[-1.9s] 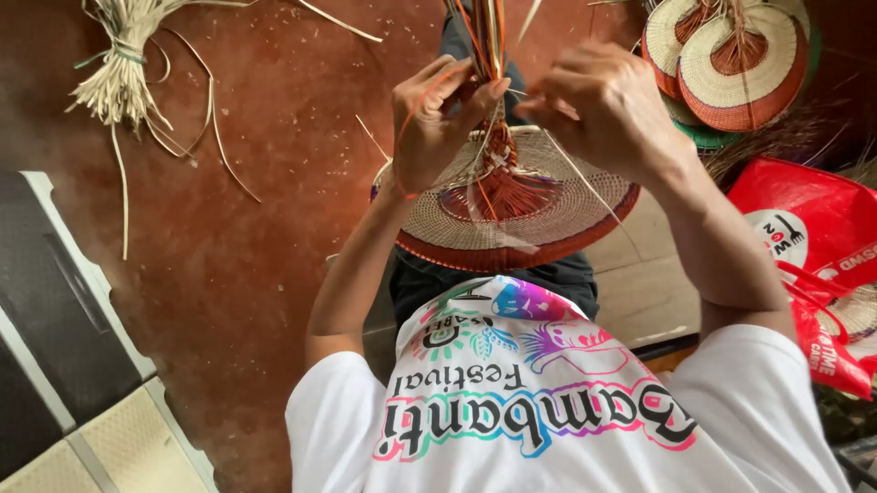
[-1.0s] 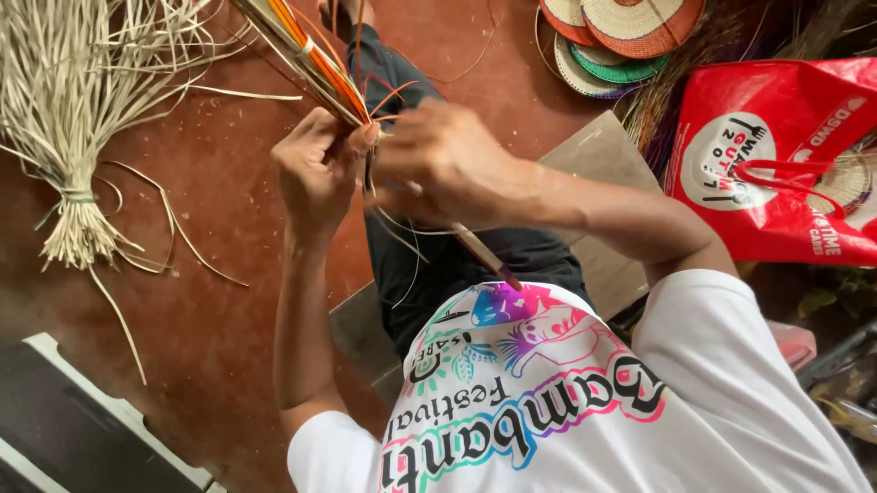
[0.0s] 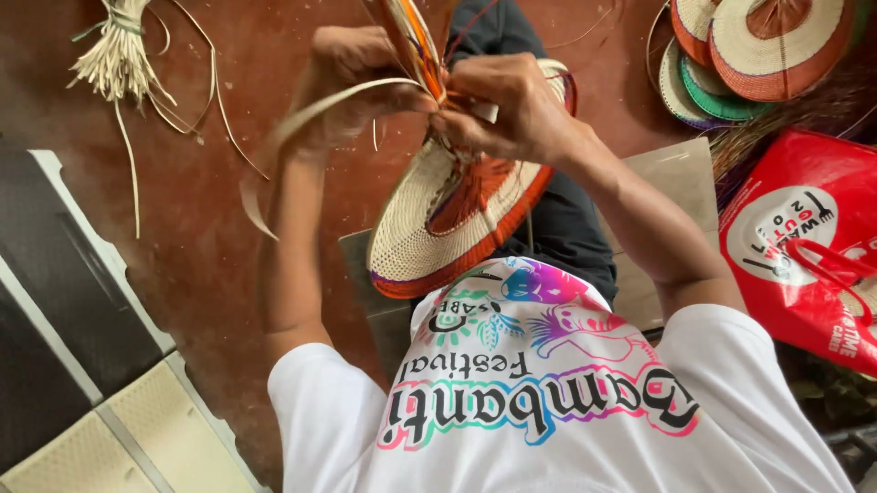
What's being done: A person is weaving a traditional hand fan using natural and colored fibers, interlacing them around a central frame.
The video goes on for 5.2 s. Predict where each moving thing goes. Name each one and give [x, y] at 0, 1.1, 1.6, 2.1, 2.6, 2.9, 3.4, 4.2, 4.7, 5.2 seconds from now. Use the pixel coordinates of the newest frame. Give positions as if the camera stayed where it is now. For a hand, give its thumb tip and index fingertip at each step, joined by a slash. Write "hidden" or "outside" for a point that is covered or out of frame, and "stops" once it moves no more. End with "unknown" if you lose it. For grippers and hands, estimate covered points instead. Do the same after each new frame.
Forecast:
cream and orange woven hand fan: [473, 185] [481, 187] [486, 179] [480, 175] [471, 174] [448, 175] [467, 168] [498, 172] [486, 176] [481, 174]
left hand: [438, 111]/[435, 79] [486, 107]/[461, 95] [477, 75]/[477, 75] [478, 61]/[451, 81] [463, 56]/[452, 77] [437, 38]/[396, 79] [454, 58]/[430, 74] [457, 89]/[464, 71] [415, 105]/[406, 81] [409, 73]/[420, 68]
right hand: [442, 118]/[470, 115] [493, 97]/[488, 99] [506, 37]/[504, 34] [485, 123]/[489, 92] outside [464, 167]/[467, 165] [478, 71]/[479, 71] outside/[543, 55] [407, 104]/[444, 103] [409, 41]/[427, 42]

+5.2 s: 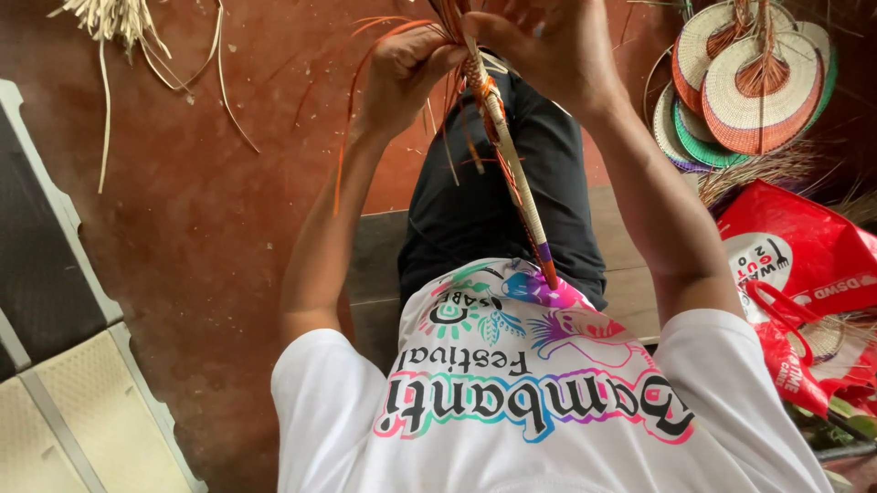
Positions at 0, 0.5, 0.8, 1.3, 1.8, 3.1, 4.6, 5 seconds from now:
cream and orange woven hand fan: [511, 167] [510, 178] [497, 169] [485, 161] [498, 182] [529, 170] [532, 162] [569, 166]
left hand: [463, 54]/[473, 53] [466, 34]/[465, 48] [475, 63]/[457, 65] [439, 68]/[456, 44] [509, 77]/[509, 60] [569, 54]/[578, 35] [587, 51]/[578, 43] [612, 51]/[612, 55]
right hand: [469, 23]/[486, 28] [465, 128]/[474, 129] [489, 68]/[494, 75] [456, 92]/[449, 37] [504, 90]/[503, 101] unknown

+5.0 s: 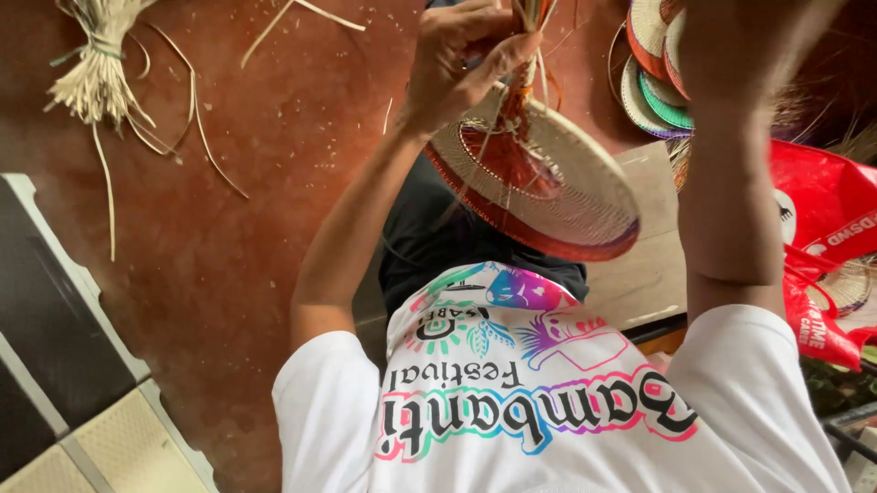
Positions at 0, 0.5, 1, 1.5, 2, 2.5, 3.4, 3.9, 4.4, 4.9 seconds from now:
cream and orange woven hand fan: [521, 162] [498, 156] [466, 160] [450, 157] [441, 137] [481, 155] [498, 170] [495, 169] [509, 167] [477, 169]
left hand: [533, 46]/[537, 49] [485, 41]/[470, 53] [432, 56]/[427, 71] [407, 50]/[379, 68] [403, 50]/[412, 42] [443, 58]/[448, 30] [476, 66]/[471, 72] [498, 56]/[448, 56] [490, 59]/[488, 45] [426, 75]/[430, 69]
right hand: outside [458, 105]/[505, 62] outside [425, 59]/[437, 60] [488, 50]/[420, 3] [446, 53]/[493, 61] [516, 33]/[540, 38] [515, 70]/[510, 81] [536, 70]/[537, 75] [459, 78]/[468, 87]

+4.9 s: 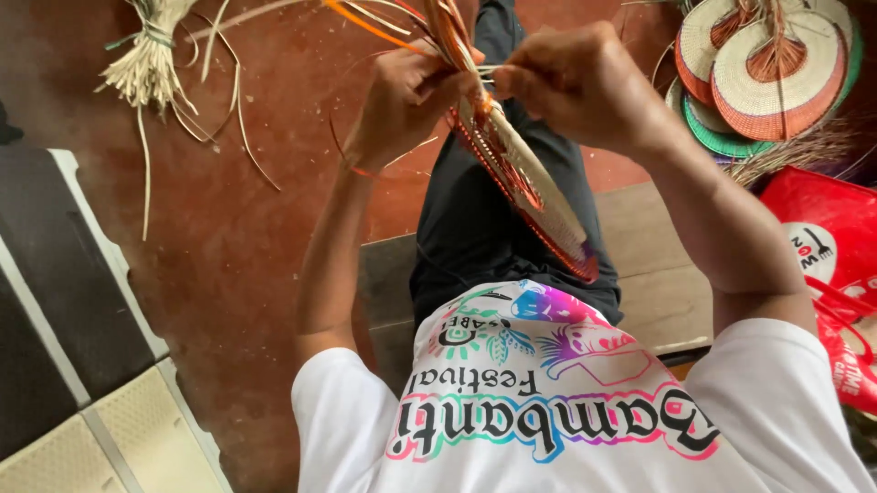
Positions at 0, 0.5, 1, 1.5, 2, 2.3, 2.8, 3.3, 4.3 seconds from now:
cream and orange woven hand fan: [515, 171] [493, 168] [482, 174] [511, 182] [492, 173] [491, 199] [522, 180] [541, 182] [542, 183]
left hand: [471, 75]/[475, 70] [429, 56]/[430, 76] [444, 85]/[429, 94] [495, 102]/[502, 85] [452, 92]/[459, 62] [451, 119]/[444, 99] [547, 52]/[553, 52] [573, 75]/[585, 44] [588, 79]/[599, 52]
right hand: [504, 79]/[512, 88] [473, 97]/[478, 102] [448, 64]/[448, 80] [451, 58]/[441, 43] [455, 95]/[461, 57] [455, 137]/[475, 134] [531, 70]/[539, 83] [639, 36]/[637, 36] [667, 55]/[648, 31]

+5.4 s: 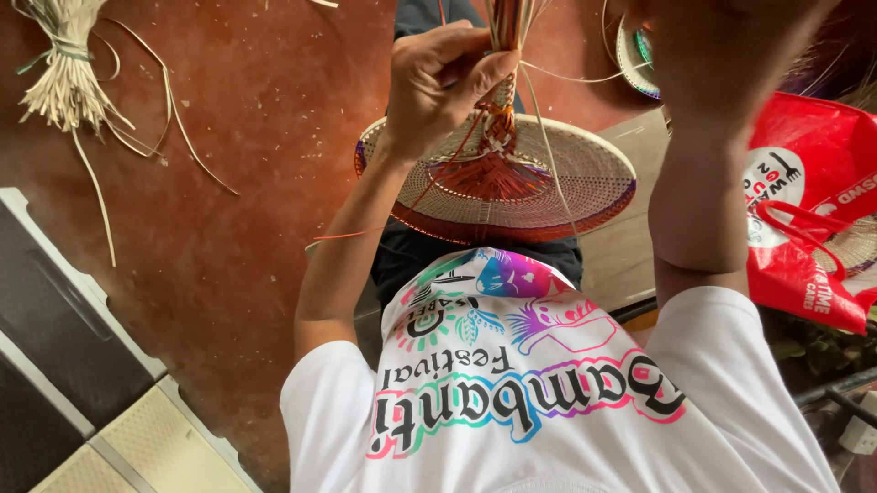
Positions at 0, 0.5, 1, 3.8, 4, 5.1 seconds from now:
cream and orange woven hand fan: [496, 171] [497, 172] [499, 171] [456, 172] [451, 162] [435, 170]
left hand: [513, 65]/[519, 46] [514, 67]/[518, 47] [518, 58]/[523, 42] [435, 60]/[437, 60] [426, 50]/[421, 59] [419, 43]/[390, 59]

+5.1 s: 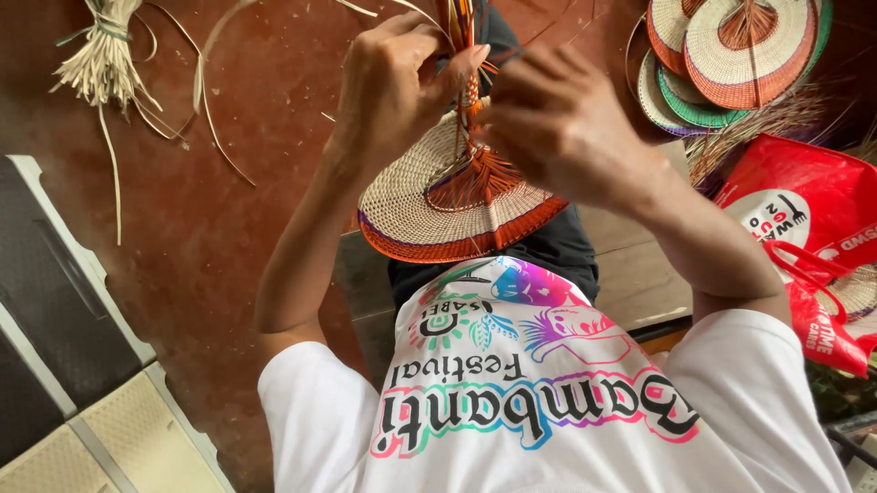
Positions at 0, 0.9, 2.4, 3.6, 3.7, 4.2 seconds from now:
cream and orange woven hand fan: [477, 175] [489, 172] [496, 169] [499, 175] [496, 178] [503, 172]
left hand: [481, 52]/[449, 64] [489, 49]/[453, 62] [433, 73]/[434, 76] [447, 103]/[456, 68] [459, 107]/[461, 76] [493, 73]/[501, 69]
right hand: [480, 123]/[483, 108] [511, 141]/[520, 140] [468, 35]/[468, 17] [457, 126]/[464, 98] [463, 129]/[488, 129] [548, 39]/[570, 44]

